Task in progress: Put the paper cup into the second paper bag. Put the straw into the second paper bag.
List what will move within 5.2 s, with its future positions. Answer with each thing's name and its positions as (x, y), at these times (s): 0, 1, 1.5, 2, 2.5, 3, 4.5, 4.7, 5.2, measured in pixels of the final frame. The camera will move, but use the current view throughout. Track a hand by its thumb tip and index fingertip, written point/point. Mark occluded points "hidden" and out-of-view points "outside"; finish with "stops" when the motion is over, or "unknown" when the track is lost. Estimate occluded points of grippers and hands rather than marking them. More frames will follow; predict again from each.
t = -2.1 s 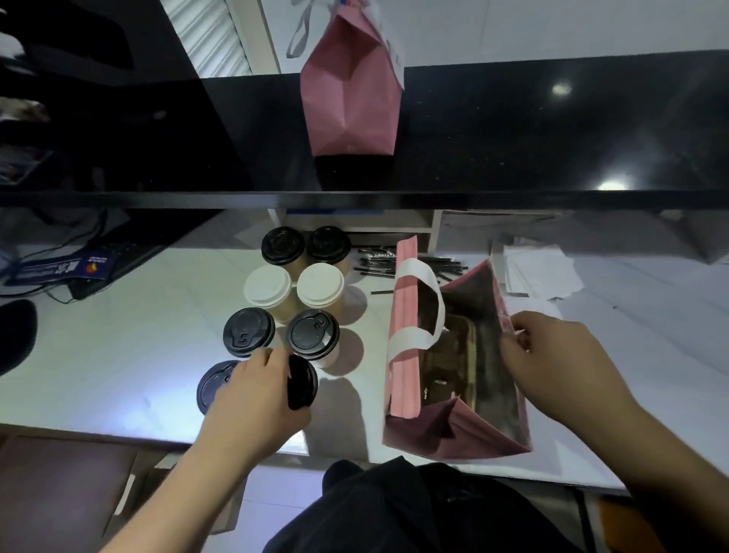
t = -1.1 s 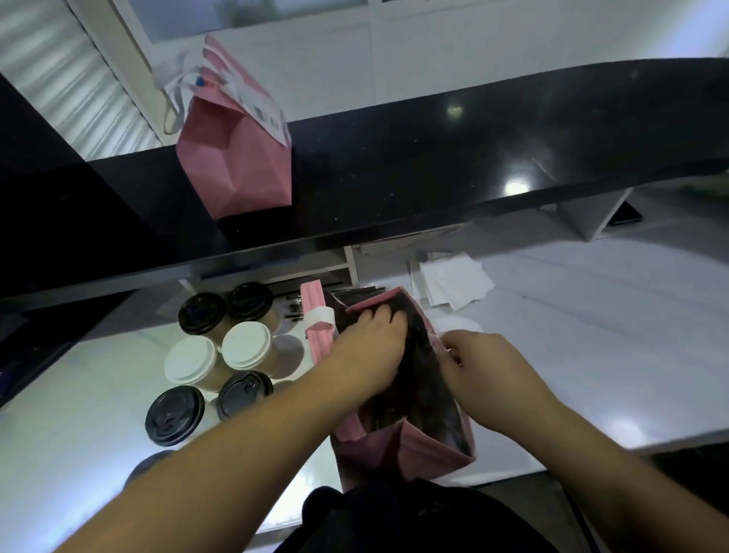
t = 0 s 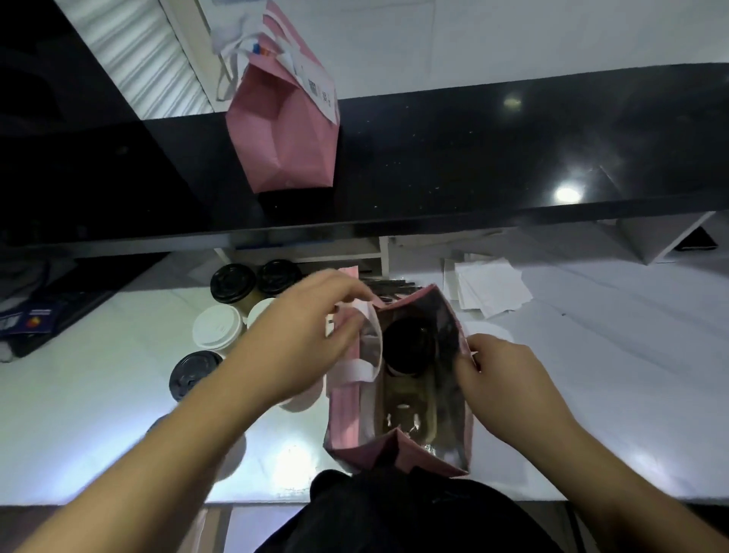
pink paper bag with white handles: (401, 382) (399, 393) (401, 404) (414, 398) (400, 393) (397, 391) (463, 360) stops
white paper cup with black lid: (160, 425) (180, 433) (292, 326) (427, 384) (418, 409) (420, 418) (451, 384) stops
left hand: (363, 313)/(374, 300) (205, 451)/(167, 413) (314, 380)/(295, 243) (406, 412)/(438, 347) (411, 430)/(433, 367) (403, 436)/(429, 391) (342, 327)/(352, 311) (342, 324)/(353, 309) (361, 335)/(364, 341)
right hand: (461, 345)/(478, 379) (439, 351)/(447, 373) (442, 358)/(448, 382) (469, 358)/(475, 387) (468, 366)/(470, 385) (470, 377)/(469, 384) (525, 332)/(537, 360) (522, 329)/(527, 359) (520, 332)/(524, 358)

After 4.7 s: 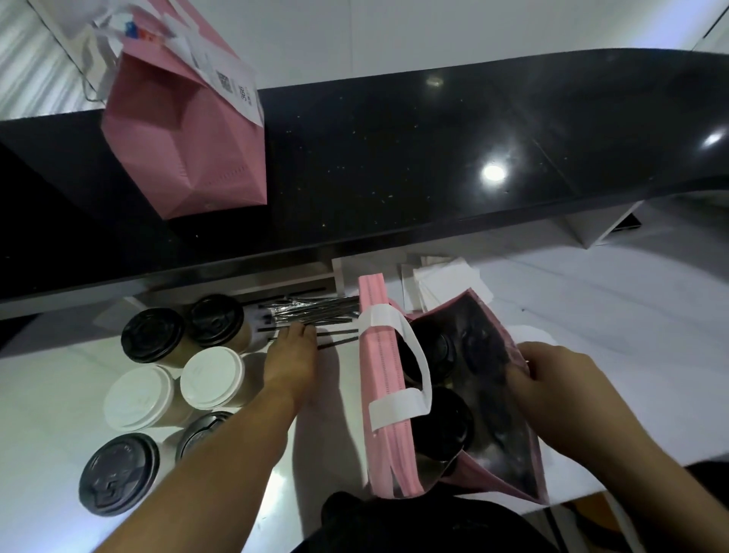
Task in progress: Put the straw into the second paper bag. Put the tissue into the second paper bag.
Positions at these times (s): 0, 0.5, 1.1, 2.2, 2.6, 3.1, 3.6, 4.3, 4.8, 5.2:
pink paper bag with white handles: (450, 399) (449, 402) (446, 419) (456, 429) (454, 422) (451, 426) (400, 401) (422, 389) (420, 369) (420, 365)
wrapped black straws: (333, 339) (340, 351) (357, 290) (471, 397) stops
white tissue: (453, 282) (453, 282) (453, 282) (453, 282) (453, 282) (453, 282) (453, 282) (453, 282) (435, 280) (434, 281)
left hand: (300, 357)/(310, 336) (324, 368)/(327, 371) (375, 316)/(398, 301) (452, 444)/(394, 391) (443, 444)/(384, 380) (403, 429)/(368, 370) (339, 338)/(348, 344) (357, 336)/(373, 325) (353, 325)/(373, 316) (353, 327)/(369, 320)
right hand: (509, 358)/(518, 391) (507, 361)/(514, 390) (505, 370)/(509, 393) (481, 340)/(480, 256) (487, 340)/(459, 268) (475, 314)/(476, 317) (524, 379)/(510, 394) (495, 304)/(483, 304) (452, 294)/(426, 270) (447, 291)/(434, 281)

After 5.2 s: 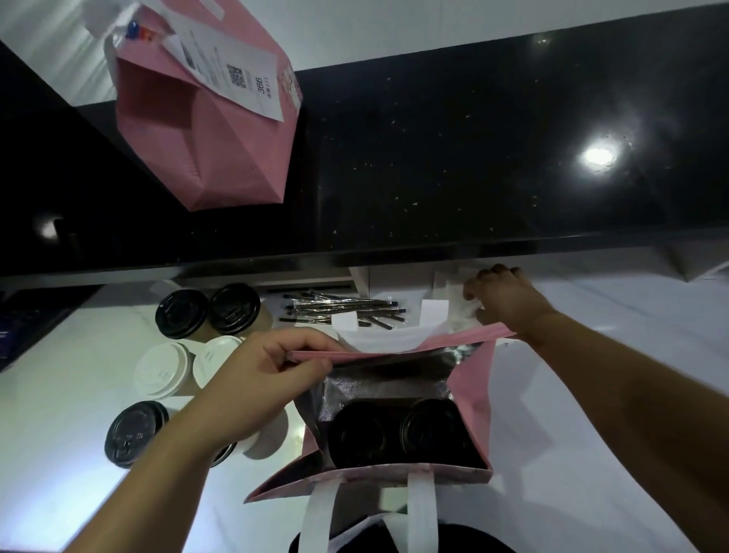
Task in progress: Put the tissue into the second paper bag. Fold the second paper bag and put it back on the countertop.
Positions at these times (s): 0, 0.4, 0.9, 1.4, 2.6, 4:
pink paper bag with white handles: (393, 416) (388, 426) (378, 440) (369, 450) (376, 462) (383, 450)
white tissue: (467, 296) (497, 311) (371, 547) (389, 410) (376, 445) hidden
left hand: (328, 360)/(347, 354) (322, 356)/(337, 342) (320, 339)/(328, 334) (318, 345)/(330, 336) (281, 510)/(296, 440) (305, 425)/(304, 422)
right hand: (479, 311)/(467, 296) (523, 315)/(523, 301) (434, 447)/(443, 410) (388, 373)/(377, 357) (471, 539)/(462, 438) (457, 437)/(467, 413)

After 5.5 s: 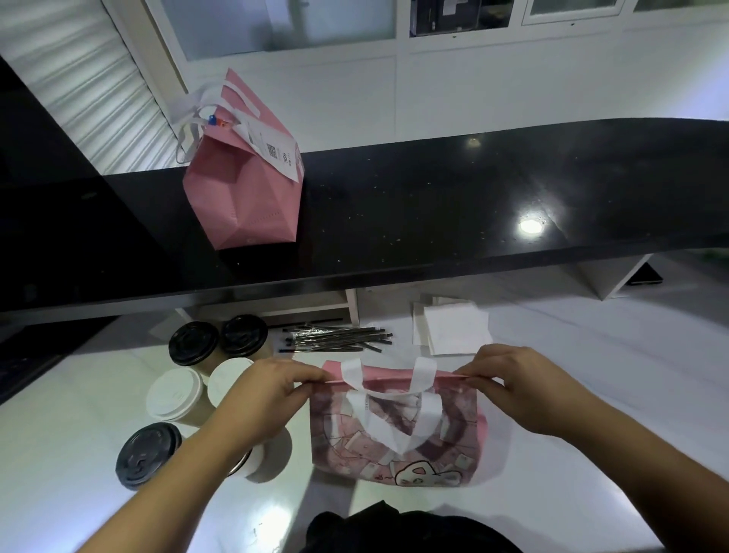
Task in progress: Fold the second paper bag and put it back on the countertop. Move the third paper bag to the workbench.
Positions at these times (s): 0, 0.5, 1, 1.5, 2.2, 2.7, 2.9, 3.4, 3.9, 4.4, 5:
pink paper bag with white handles: (396, 424) (394, 429) (409, 242) (362, 172) (335, 170) stops
left hand: (308, 386)/(332, 374) (314, 361)/(328, 354) (295, 253)/(293, 237) (337, 210)/(321, 176) (316, 226)/(295, 204) (391, 324)/(372, 290) (445, 360)/(427, 322) outside/(697, 533) unknown
right hand: (467, 379)/(452, 373) (437, 393)/(433, 396) (451, 149)/(475, 182) (359, 82)/(369, 89) (349, 93)/(360, 120) (432, 310)/(432, 298) (488, 358)/(492, 336) outside unknown

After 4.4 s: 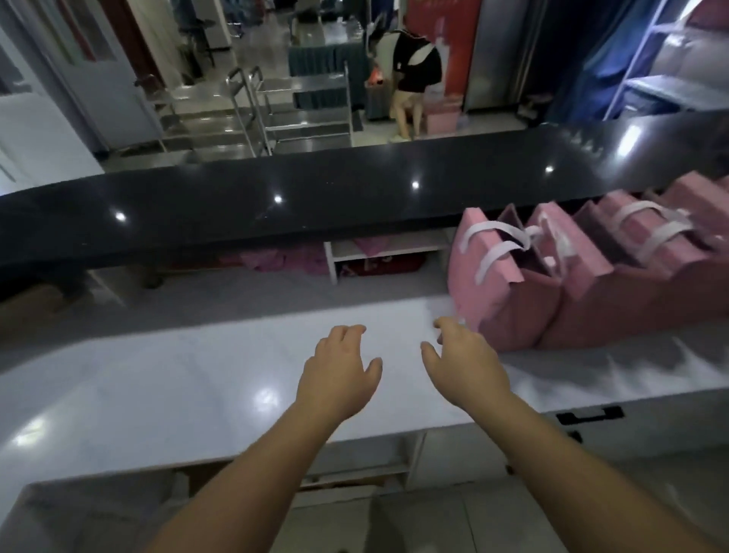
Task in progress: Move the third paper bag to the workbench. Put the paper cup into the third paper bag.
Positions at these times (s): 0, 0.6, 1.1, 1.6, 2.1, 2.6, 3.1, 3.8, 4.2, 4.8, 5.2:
pink paper bag with white handles: (501, 283) (494, 302) (480, 316) (420, 328) (265, 426) outside outside outside outside outside outside
left hand: (378, 352)/(361, 320) (502, 265)/(478, 246) (499, 250)/(476, 239) (402, 271)/(418, 272) (138, 505)/(151, 489) outside unknown
right hand: (426, 340)/(437, 322) (541, 254)/(539, 245) (530, 254)/(529, 244) (484, 268)/(480, 264) (268, 394)/(281, 408) outside outside unknown

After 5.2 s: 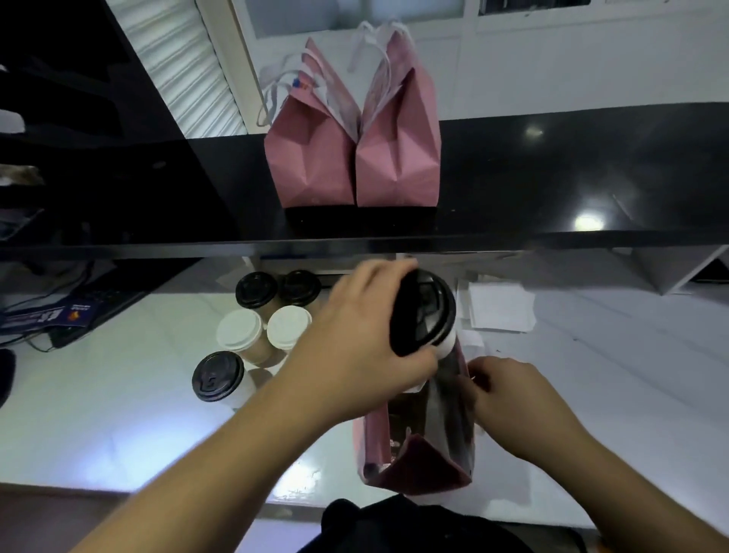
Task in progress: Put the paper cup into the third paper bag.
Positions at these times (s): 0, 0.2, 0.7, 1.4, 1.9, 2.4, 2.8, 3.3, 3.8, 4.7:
pink paper bag with white handles: (416, 416) (423, 403) (425, 398) (417, 396) (413, 399) (402, 395) (401, 396) (404, 398) (421, 406) (414, 393)
white paper cup with black lid: (424, 316) (434, 352) (425, 348) (420, 361) (409, 363) stops
white paper cup with black lid: (223, 380) (223, 380) (223, 380) (223, 380) (223, 380) (227, 370) (229, 379) (319, 302) (435, 400) (426, 435)
left hand: (434, 351)/(417, 259) (436, 382)/(438, 312) (416, 373)/(415, 326) (414, 382)/(402, 336) (426, 340)/(428, 329) (236, 378)/(218, 361) (229, 395)/(208, 366) (323, 346)/(300, 251) (422, 424)/(438, 368) (408, 420)/(435, 394)
right hand: (452, 368)/(468, 399) (472, 373)/(497, 404) (476, 372)/(498, 407) (475, 371)/(500, 407) (463, 373)/(479, 405) (444, 370)/(459, 399) (441, 367)/(455, 396) (453, 376)/(466, 405) (473, 378)/(495, 407) (472, 380)/(490, 399)

